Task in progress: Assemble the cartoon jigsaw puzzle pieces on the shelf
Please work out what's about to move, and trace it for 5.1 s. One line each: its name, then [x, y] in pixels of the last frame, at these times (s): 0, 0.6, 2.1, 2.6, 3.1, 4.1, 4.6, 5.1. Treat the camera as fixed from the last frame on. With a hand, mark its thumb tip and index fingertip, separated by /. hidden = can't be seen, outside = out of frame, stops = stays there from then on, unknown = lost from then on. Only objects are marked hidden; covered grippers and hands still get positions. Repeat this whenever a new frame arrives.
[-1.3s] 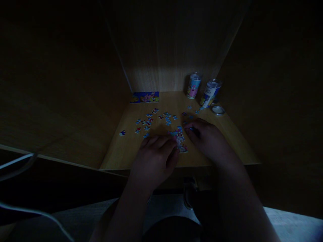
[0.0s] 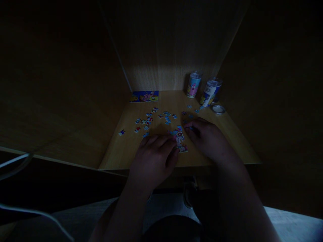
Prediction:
small blue jigsaw piece: [190, 128] [191, 128] [190, 128] [191, 128] [192, 127] [185, 130] stops
left hand: [176, 151]/[178, 145] [176, 151]/[178, 146] [176, 151]/[178, 146] [175, 151]/[178, 145] [162, 141]/[168, 136] [137, 144]/[145, 149] [139, 141]/[145, 142] [141, 141]/[146, 141]

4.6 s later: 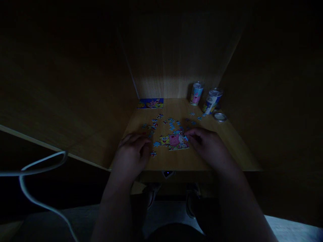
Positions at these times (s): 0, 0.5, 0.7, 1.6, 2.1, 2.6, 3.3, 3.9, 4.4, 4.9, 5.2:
partly assembled cartoon puzzle: [175, 141] [175, 141] [175, 141] [185, 150] stops
left hand: [146, 144]/[151, 145] [148, 144]/[152, 144] [146, 145]/[152, 141] [182, 161]/[186, 160] [182, 161]/[186, 159] [182, 160]/[185, 159] [182, 160]/[186, 158] [181, 158]/[184, 157] stops

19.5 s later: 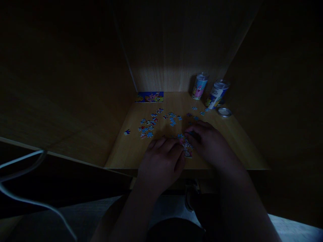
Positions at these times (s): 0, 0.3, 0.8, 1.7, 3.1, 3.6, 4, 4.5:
small blue jigsaw piece: [186, 134] [186, 134] [185, 134] [190, 131] [192, 141] [190, 141] stops
left hand: [182, 154]/[183, 152] [182, 154]/[184, 152] [182, 154]/[184, 152] [182, 153]/[184, 151] [180, 152]/[184, 147] stops
right hand: [188, 135]/[186, 136] [188, 135]/[186, 136] [188, 135]/[186, 136] [192, 131]/[189, 132] [198, 143]/[194, 144] [196, 145]/[189, 145] [194, 144]/[189, 145] [194, 142]/[189, 143]

